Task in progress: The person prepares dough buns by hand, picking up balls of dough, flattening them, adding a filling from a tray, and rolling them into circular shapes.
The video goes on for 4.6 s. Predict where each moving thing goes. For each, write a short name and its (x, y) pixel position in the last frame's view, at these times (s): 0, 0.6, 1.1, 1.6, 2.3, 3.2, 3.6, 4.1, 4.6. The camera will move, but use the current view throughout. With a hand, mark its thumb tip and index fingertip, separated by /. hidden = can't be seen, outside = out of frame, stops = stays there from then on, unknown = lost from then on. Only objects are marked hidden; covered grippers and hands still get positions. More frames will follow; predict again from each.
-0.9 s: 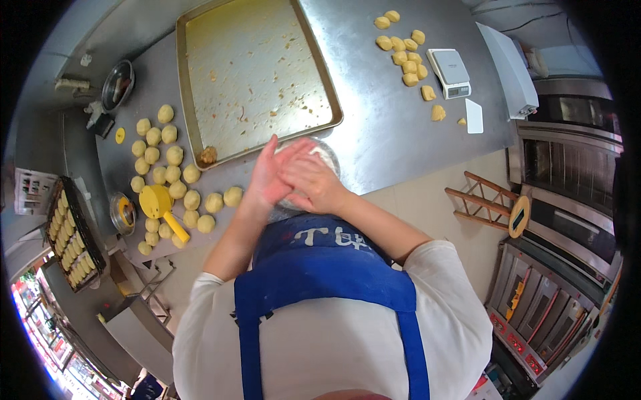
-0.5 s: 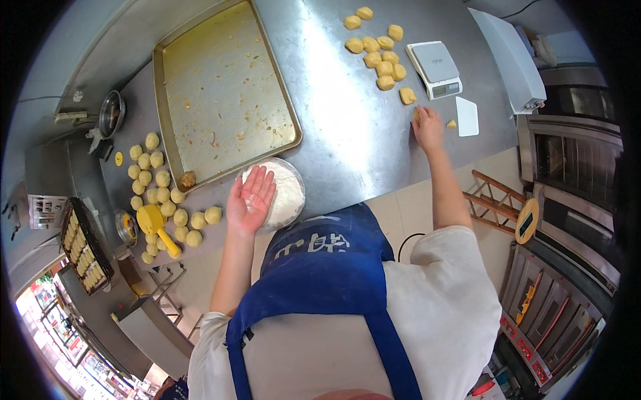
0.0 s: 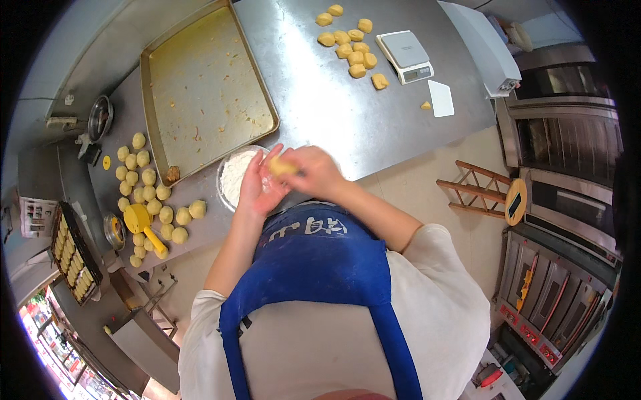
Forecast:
yellow dough piece: (282, 167) (150, 262) (153, 263) (146, 235) (151, 240) (168, 228) (160, 236) (146, 236) (147, 234)
brown filling ball: (172, 174) (172, 174) (172, 174) (172, 174) (181, 201) (217, 191) (209, 193) (193, 188) (195, 188)
left hand: (261, 153)/(280, 147) (166, 220)/(195, 167) (169, 220)/(209, 174) (178, 223)/(185, 203) (181, 211)/(188, 198) (203, 190)/(209, 169) (197, 192)/(203, 169) (186, 195)/(186, 173) (194, 192)/(190, 169)
right hand: (291, 167)/(291, 152) (188, 233)/(170, 206) (176, 201)/(174, 206) (180, 195)/(182, 188) (187, 200)/(169, 186) (216, 188)/(200, 174) (201, 183)/(192, 180) (192, 185)/(179, 183) (191, 176)/(180, 178)

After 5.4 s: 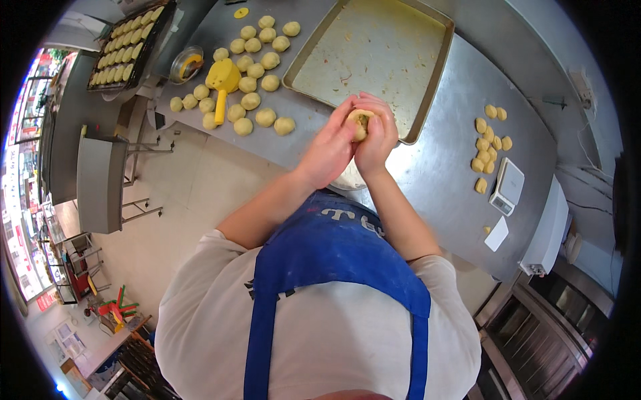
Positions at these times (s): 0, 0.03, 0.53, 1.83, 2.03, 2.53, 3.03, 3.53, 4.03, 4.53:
yellow dough piece: (360, 124) (359, 121) (352, 124) (310, 151) (298, 147) (256, 117) (207, 83) (219, 33) (235, 24) (235, 24)
left hand: (352, 123)/(360, 103) (351, 123)/(357, 102) (356, 134)/(355, 102) (297, 118)/(313, 118) (287, 121)/(300, 122) (240, 103)/(253, 103) (198, 75)/(204, 73) (228, 30)/(215, 30) (325, 84)/(339, 87) (364, 126)/(375, 132)
right hand: (368, 117)/(354, 105) (365, 117)/(353, 104) (374, 121)/(353, 115) (317, 147)/(299, 135) (301, 148)/(285, 134) (289, 140)/(287, 112) (365, 181)/(375, 167) (352, 184)/(362, 169) (333, 172)/(352, 154) (469, 218)/(477, 214)

